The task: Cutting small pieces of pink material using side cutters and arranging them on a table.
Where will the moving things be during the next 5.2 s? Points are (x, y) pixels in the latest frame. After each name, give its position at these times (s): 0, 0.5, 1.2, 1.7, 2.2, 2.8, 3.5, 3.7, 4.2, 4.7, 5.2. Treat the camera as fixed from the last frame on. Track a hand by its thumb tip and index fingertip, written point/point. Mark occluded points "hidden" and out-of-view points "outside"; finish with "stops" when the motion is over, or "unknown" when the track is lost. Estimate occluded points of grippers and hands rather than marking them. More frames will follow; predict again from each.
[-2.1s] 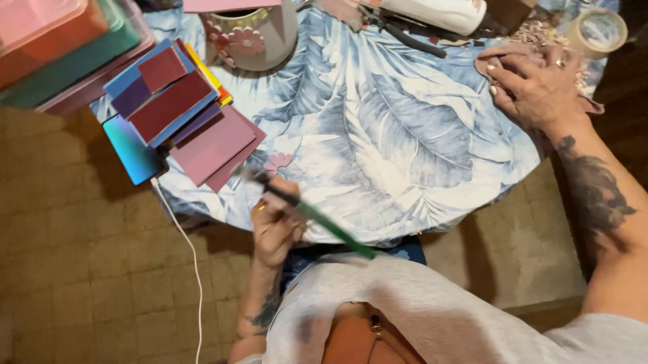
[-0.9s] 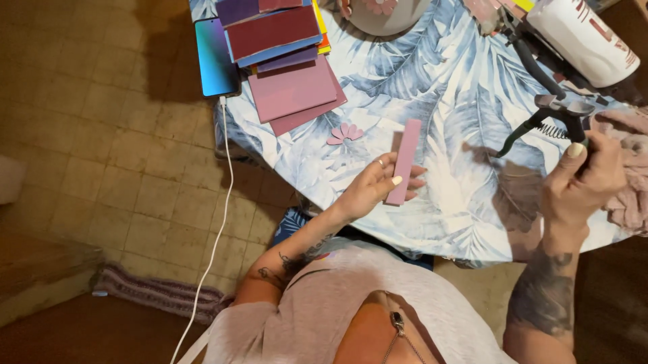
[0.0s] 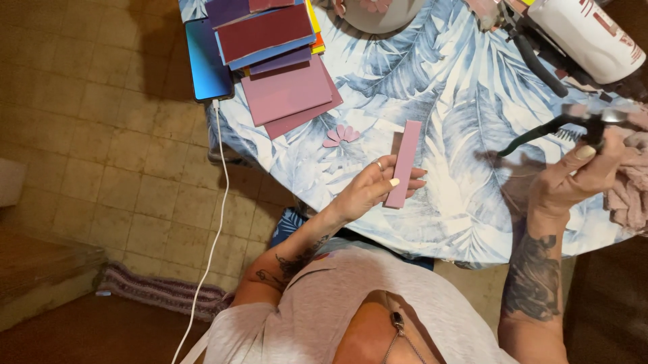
green-handled side cutters: (572, 126) (529, 111) (573, 114) (491, 108) (495, 140) (483, 149) (477, 106) (478, 110) stops
long pink tile strip: (404, 164) (405, 165) (408, 144) (413, 130) (392, 83) (392, 91) (414, 82) stops
left hand: (399, 179)/(410, 162) (399, 180)/(411, 165) (406, 155)/(415, 145) (409, 139)/(421, 134) (397, 94)/(395, 78) (407, 90)/(393, 83) (435, 91)/(423, 77) stops
right hand: (591, 149)/(606, 125) (495, 132)/(573, 103) (542, 148)/(556, 94) (501, 133)/(500, 108) (481, 155)/(520, 143) (499, 167)/(487, 128) (489, 130)/(492, 111) (491, 132)/(497, 120) (495, 127)/(502, 122) (491, 131)/(501, 123) (491, 130)/(500, 122)

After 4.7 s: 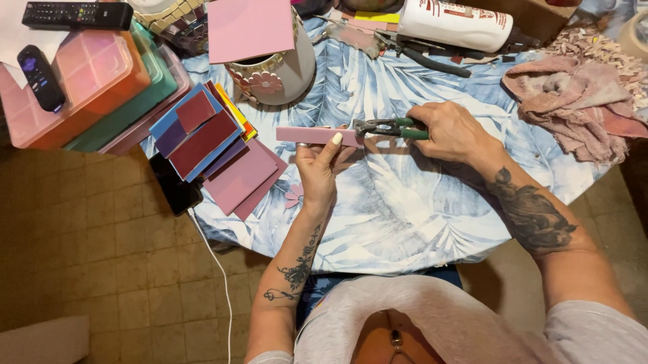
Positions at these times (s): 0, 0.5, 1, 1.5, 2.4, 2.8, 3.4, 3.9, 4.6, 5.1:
left hand: (338, 135)/(328, 130) (339, 135)/(327, 129) (337, 136)/(327, 131) (333, 135)/(330, 132) (341, 136)/(340, 136) (342, 136)/(340, 135) (325, 133)/(321, 133) (335, 133)/(330, 134) stops
right hand: (411, 139)/(417, 128) (410, 138)/(416, 128) (408, 134)/(415, 129) (409, 126)/(412, 117) (403, 134)/(411, 124) stops

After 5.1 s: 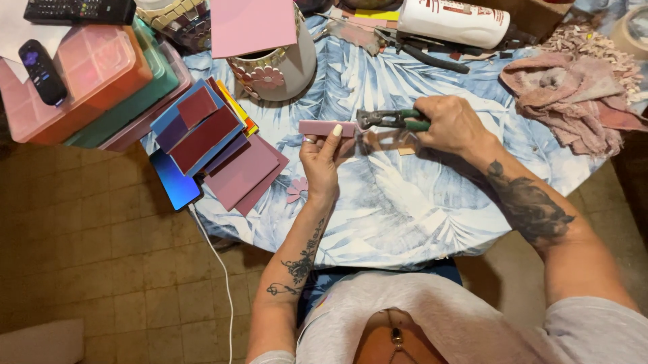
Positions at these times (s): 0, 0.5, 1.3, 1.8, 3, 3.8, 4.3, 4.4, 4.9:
green-handled side cutters: (394, 118) (389, 120) (393, 121) (394, 114) (392, 121) (401, 103) (406, 98) (409, 96) (431, 76)
long pink tile strip: (327, 128) (331, 128) (335, 128) (337, 128) (340, 128) (328, 125) (332, 115) (331, 113) (328, 100)
left hand: (337, 127)/(332, 128) (340, 127)/(338, 129) (342, 128)/(339, 126) (342, 128)/(338, 128) (344, 130)/(343, 129) (334, 129)/(325, 123) (337, 129)/(323, 96) (314, 131)/(327, 79) (362, 139)/(355, 138)
right hand: (408, 125)/(420, 118) (406, 133)/(407, 113) (405, 129)/(414, 122) (408, 123)/(413, 110) (409, 133)/(414, 120) (412, 113)/(424, 105) (418, 109)/(431, 100) (424, 109)/(440, 105) (423, 102)/(426, 106)

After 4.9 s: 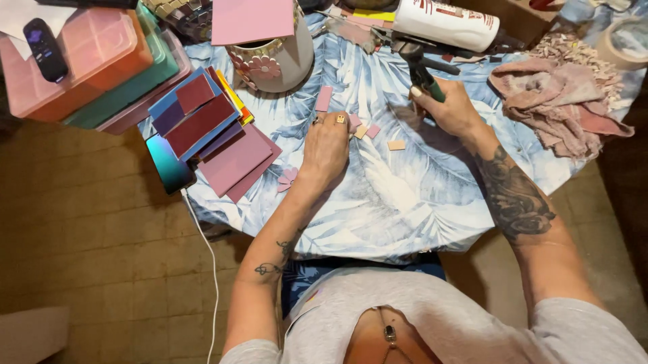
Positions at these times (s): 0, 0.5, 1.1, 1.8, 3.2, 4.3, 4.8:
green-handled side cutters: (419, 71) (385, 92) (386, 103) stops
small pink tile piece: (353, 121) (336, 94) (340, 100) stops
left hand: (352, 130)/(345, 130) (333, 96)/(332, 89) (338, 99)/(338, 88) (343, 104)/(340, 92) (349, 108)/(348, 97) (343, 108)/(341, 97) (342, 105)/(339, 95)
right hand: (411, 95)/(414, 100) (406, 107)/(398, 91) (401, 112)/(400, 95) (402, 112)/(400, 99) (400, 112)/(409, 105) (400, 116)/(401, 101) (396, 114)/(400, 102)

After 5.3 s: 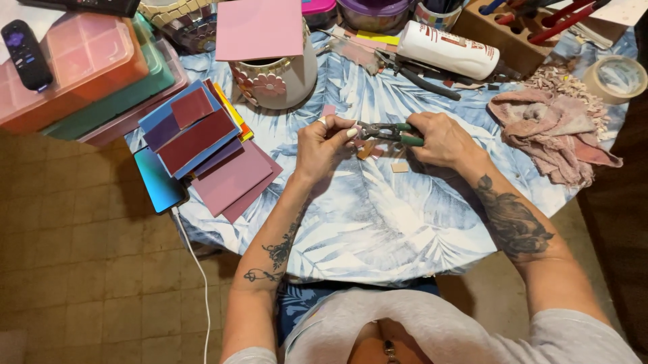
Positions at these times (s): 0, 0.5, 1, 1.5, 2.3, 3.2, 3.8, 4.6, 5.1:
left hand: (357, 131)/(355, 122) (355, 133)/(354, 123) (357, 139)/(358, 130) (357, 139)/(360, 130) (357, 132)/(356, 124) (353, 130)/(353, 142) stops

